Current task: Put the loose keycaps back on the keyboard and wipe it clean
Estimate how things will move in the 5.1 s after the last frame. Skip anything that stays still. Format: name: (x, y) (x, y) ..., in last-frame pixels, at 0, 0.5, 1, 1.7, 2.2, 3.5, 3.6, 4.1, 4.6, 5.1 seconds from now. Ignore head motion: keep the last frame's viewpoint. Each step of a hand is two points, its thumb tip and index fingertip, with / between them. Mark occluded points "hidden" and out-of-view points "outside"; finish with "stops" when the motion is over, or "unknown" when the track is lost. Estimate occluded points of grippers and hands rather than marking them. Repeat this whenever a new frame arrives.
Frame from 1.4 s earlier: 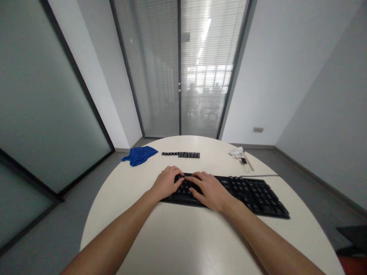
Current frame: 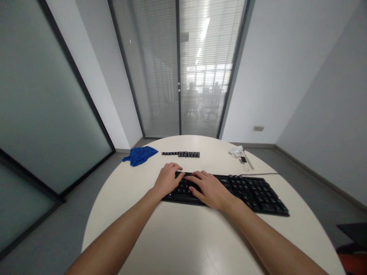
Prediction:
black keycap: (180, 155) (180, 155) (180, 155) (180, 155) (180, 155) (186, 165) (188, 170) (188, 174) stops
left hand: (183, 173)/(182, 170) (184, 174)/(182, 171) (183, 174)/(182, 173) (182, 174)/(179, 172) (181, 173)/(177, 170) (181, 173)/(180, 169) (182, 174)/(184, 169) (185, 176)/(187, 175) (186, 177)/(188, 176) (182, 178)/(184, 174)
right hand: (190, 188)/(185, 178) (190, 188)/(184, 179) (190, 188)/(185, 180) (194, 179)/(191, 173) (189, 165)/(188, 164) (187, 165)/(185, 164) (190, 170)/(188, 168) (189, 175)/(188, 174) (189, 178)/(187, 177) (189, 178)/(187, 177)

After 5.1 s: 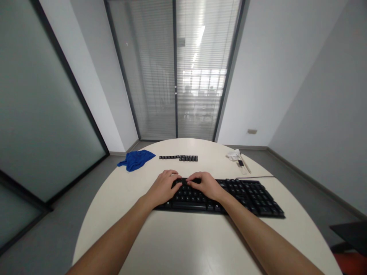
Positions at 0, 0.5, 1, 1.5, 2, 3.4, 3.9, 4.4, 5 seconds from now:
black keycap: (181, 159) (181, 159) (181, 159) (181, 159) (180, 159) (185, 180) (185, 179) (186, 180) (189, 180)
right hand: (188, 183)/(186, 182) (188, 186)/(185, 188) (189, 187)/(186, 188) (189, 171)/(188, 169) (182, 161)/(180, 158) (188, 183)/(185, 182) (190, 184)/(186, 180) (190, 183)/(183, 176) (192, 182)/(187, 178)

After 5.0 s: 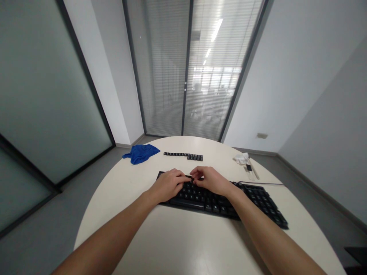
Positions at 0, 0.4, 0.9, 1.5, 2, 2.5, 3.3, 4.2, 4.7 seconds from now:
black keycap: (189, 157) (189, 157) (189, 157) (189, 157) (188, 156) (196, 171) (195, 179) (195, 180) (197, 182)
left hand: (182, 183)/(191, 181) (181, 183)/(191, 182) (183, 183)/(191, 183) (182, 183)/(191, 183) (182, 183)/(191, 183) (182, 183)/(191, 183) (183, 183)/(191, 183) (190, 186)/(197, 181) (191, 191)/(197, 184)
right hand: (196, 182)/(190, 177) (198, 183)/(195, 187) (198, 186)/(194, 189) (194, 161)/(192, 158) (190, 157)/(189, 157) (196, 172)/(195, 171) (198, 181)/(195, 180) (197, 183)/(195, 181) (199, 184)/(197, 183)

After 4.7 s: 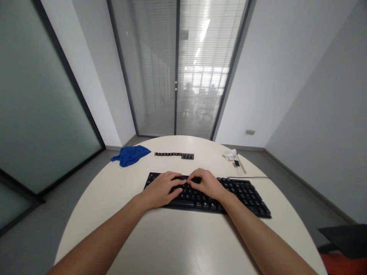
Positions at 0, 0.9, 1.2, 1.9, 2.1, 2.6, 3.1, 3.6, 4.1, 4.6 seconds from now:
black keycap: (183, 157) (183, 157) (183, 157) (184, 157) (183, 158) (182, 168) (188, 177) (188, 179) stops
left hand: (182, 190)/(188, 183) (179, 188)/(182, 183) (179, 171)/(180, 168) (184, 158)/(184, 156) (183, 159)/(183, 158) (183, 169)/(183, 168) (188, 178)/(190, 178) (188, 181)/(190, 181) (188, 179)/(190, 182) (187, 180)/(186, 181)
right hand: (189, 182)/(188, 182) (189, 215)/(182, 184) (192, 215)/(183, 185) (196, 216)/(187, 185) (196, 216)/(187, 185) (199, 188)/(197, 183) (198, 183)/(197, 182) (197, 182)/(195, 183) (194, 185)/(190, 185) (194, 186)/(189, 185)

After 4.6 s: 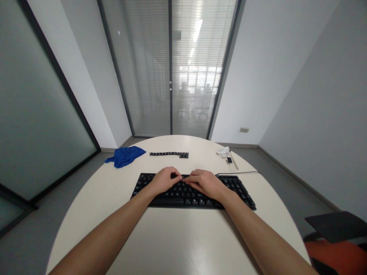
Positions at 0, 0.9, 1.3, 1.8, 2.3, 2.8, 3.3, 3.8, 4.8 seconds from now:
black keycap: (181, 156) (181, 156) (181, 156) (181, 156) (181, 156) (178, 160) (179, 174) (186, 176) (188, 176)
left hand: (181, 177)/(181, 179) (181, 178)/(181, 178) (180, 178)/(181, 179) (181, 174)/(182, 176) (180, 161)/(181, 154) (178, 162)/(178, 161) (183, 176)/(184, 174) (184, 180)/(186, 177) (185, 179)/(187, 178)
right hand: (187, 183)/(183, 182) (187, 184)/(184, 185) (187, 184)/(184, 185) (197, 178)/(195, 178) (198, 178)/(196, 179) (198, 178)/(197, 178) (197, 178)/(196, 179) (192, 179)/(189, 179) (192, 179)/(189, 180)

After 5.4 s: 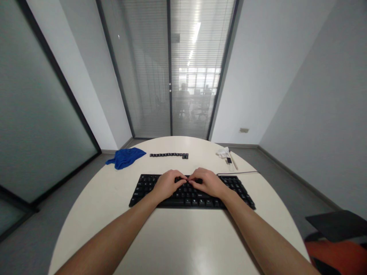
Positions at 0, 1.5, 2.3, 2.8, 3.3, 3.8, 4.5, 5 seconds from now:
black keycap: (183, 157) (183, 157) (183, 157) (191, 167) (192, 177) (190, 177) (189, 178) (189, 180)
right hand: (191, 182)/(188, 182) (194, 169)/(192, 168) (184, 158)/(185, 157) (193, 169)/(192, 168) (195, 181)/(192, 178) (192, 178)/(189, 177) (193, 180)/(189, 180) (193, 181)/(190, 181)

